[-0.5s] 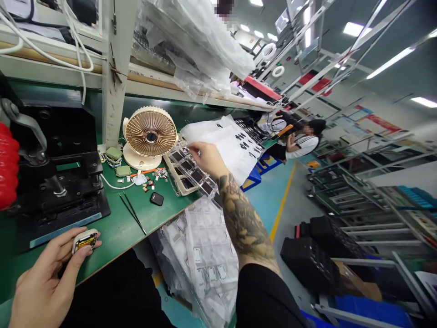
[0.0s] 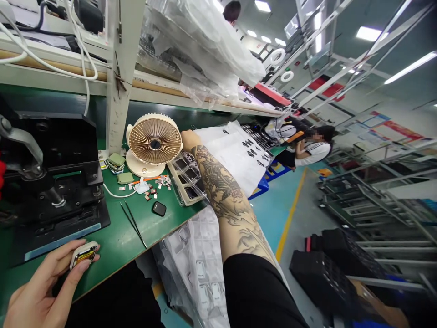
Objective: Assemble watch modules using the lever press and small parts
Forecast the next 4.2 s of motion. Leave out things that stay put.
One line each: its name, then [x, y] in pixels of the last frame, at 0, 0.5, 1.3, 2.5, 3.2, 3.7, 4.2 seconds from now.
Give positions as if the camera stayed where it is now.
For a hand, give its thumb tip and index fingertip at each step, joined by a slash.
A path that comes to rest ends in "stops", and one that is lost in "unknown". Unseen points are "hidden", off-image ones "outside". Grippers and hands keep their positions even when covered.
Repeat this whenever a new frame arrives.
watch module with yellow battery: hidden [77, 260] [84, 249] hidden hidden [86, 252] [76, 249]
cream watch back cover: hidden hidden hidden hidden hidden [110, 272] [78, 247]
right hand: [175, 144]/[180, 139] [203, 144]/[196, 141] [99, 236]/[97, 242] [141, 295]/[141, 282] [237, 223]/[236, 224] [113, 279]/[114, 261] [92, 253]/[80, 244]

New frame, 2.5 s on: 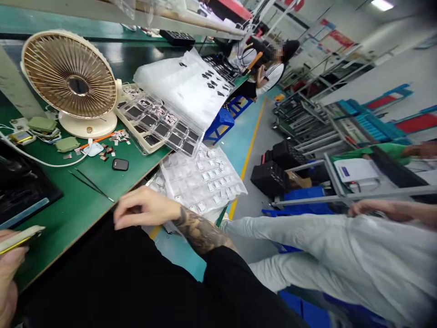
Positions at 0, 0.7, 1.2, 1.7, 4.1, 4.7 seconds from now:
watch module with yellow battery: hidden hidden [40, 226] [22, 227] outside outside
cream watch back cover: hidden hidden [66, 231] [23, 225] outside outside
right hand: [115, 236]/[118, 227] [207, 157]/[207, 158] [75, 235]/[64, 221] [50, 224]/[20, 221] outside [32, 198]/outside

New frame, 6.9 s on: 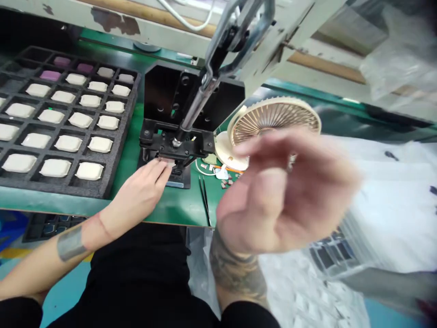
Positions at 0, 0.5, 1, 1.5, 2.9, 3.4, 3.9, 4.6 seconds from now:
black foam tray of cream watch modules: [65, 118] [65, 118] [65, 118] [24, 123] [149, 82] [160, 75] [180, 61] [180, 61]
watch module with yellow battery: hidden hidden hidden hidden hidden [109, 105] [114, 118] [158, 192]
left hand: [157, 184]/[173, 173] [126, 185]/[139, 166] [13, 94]/[30, 88] outside/[17, 200] [114, 51]/[116, 60] unknown
right hand: [243, 169]/[218, 139] [174, 205]/[170, 201] unknown

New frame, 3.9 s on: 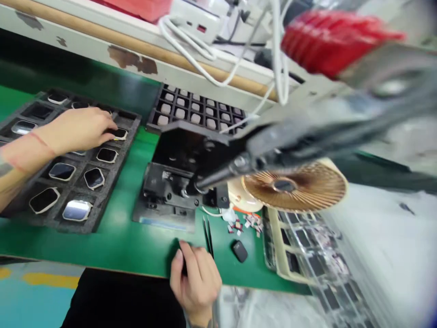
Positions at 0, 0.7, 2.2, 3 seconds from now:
watch module with yellow battery: [117, 134] [154, 223] [165, 233] [159, 224]
black tweezers: [208, 236] [208, 236] [212, 282] [216, 268]
left hand: [119, 132]/[113, 127] [151, 256]/[160, 241] [179, 250]/[181, 240] [172, 246]/[174, 222]
right hand: [182, 253]/[178, 242] [183, 258]/[179, 248] [190, 263]/[197, 263] [200, 260]/[202, 258]

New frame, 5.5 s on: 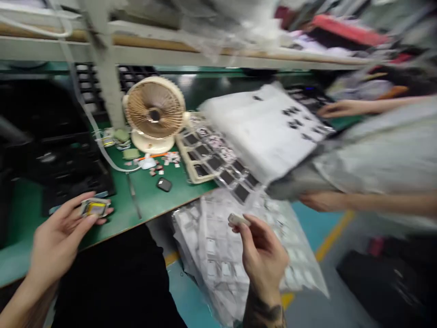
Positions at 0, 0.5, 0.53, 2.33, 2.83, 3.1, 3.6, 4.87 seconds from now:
watch module with yellow battery: [95, 208] [86, 203] [85, 203] [65, 225] stops
cream watch back cover: [238, 220] [90, 201] [87, 201] [65, 223] stops
clear plastic compartment tray: [222, 162] [222, 162] [222, 162] [223, 159] [227, 162] [233, 157] [251, 161] [219, 160]
beige compartment tray of small parts: [198, 153] [198, 153] [198, 153] [198, 153] [202, 153] [204, 152] [210, 144] [210, 239]
left hand: [100, 211]/[96, 192] [74, 211]/[71, 188] [71, 212]/[70, 188] [125, 227]/[136, 203] [201, 167]/[193, 176] [201, 171]/[194, 174] [217, 166]/[212, 162] [190, 300]/[189, 279]
right hand: [236, 220]/[238, 212] [90, 208]/[70, 197] [86, 208]/[66, 198] [236, 199]/[240, 184] [248, 189]/[247, 184] [256, 184]/[259, 181] [266, 180]/[271, 179] [242, 187]/[241, 181]

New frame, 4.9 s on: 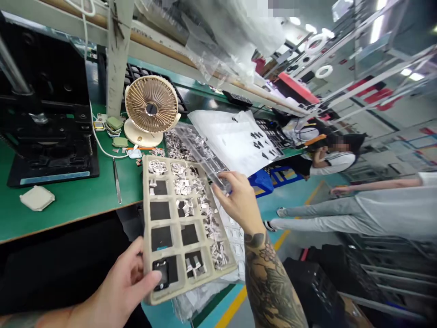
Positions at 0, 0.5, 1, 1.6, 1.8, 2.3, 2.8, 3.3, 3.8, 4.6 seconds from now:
clear plastic compartment tray: [201, 155] [187, 155] [168, 114] stops
beige compartment tray of small parts: [184, 223] hidden hidden [150, 211] [153, 211] [154, 212] stops
right hand: [215, 183]/[216, 178] [194, 186]/[194, 176] [160, 150]/[165, 160] [173, 149]/[174, 159] [174, 151]/[178, 155] [182, 147]/[181, 151] [189, 157]/[185, 162] [195, 155]/[192, 158] [183, 161]/[182, 164] [197, 158]/[197, 156]

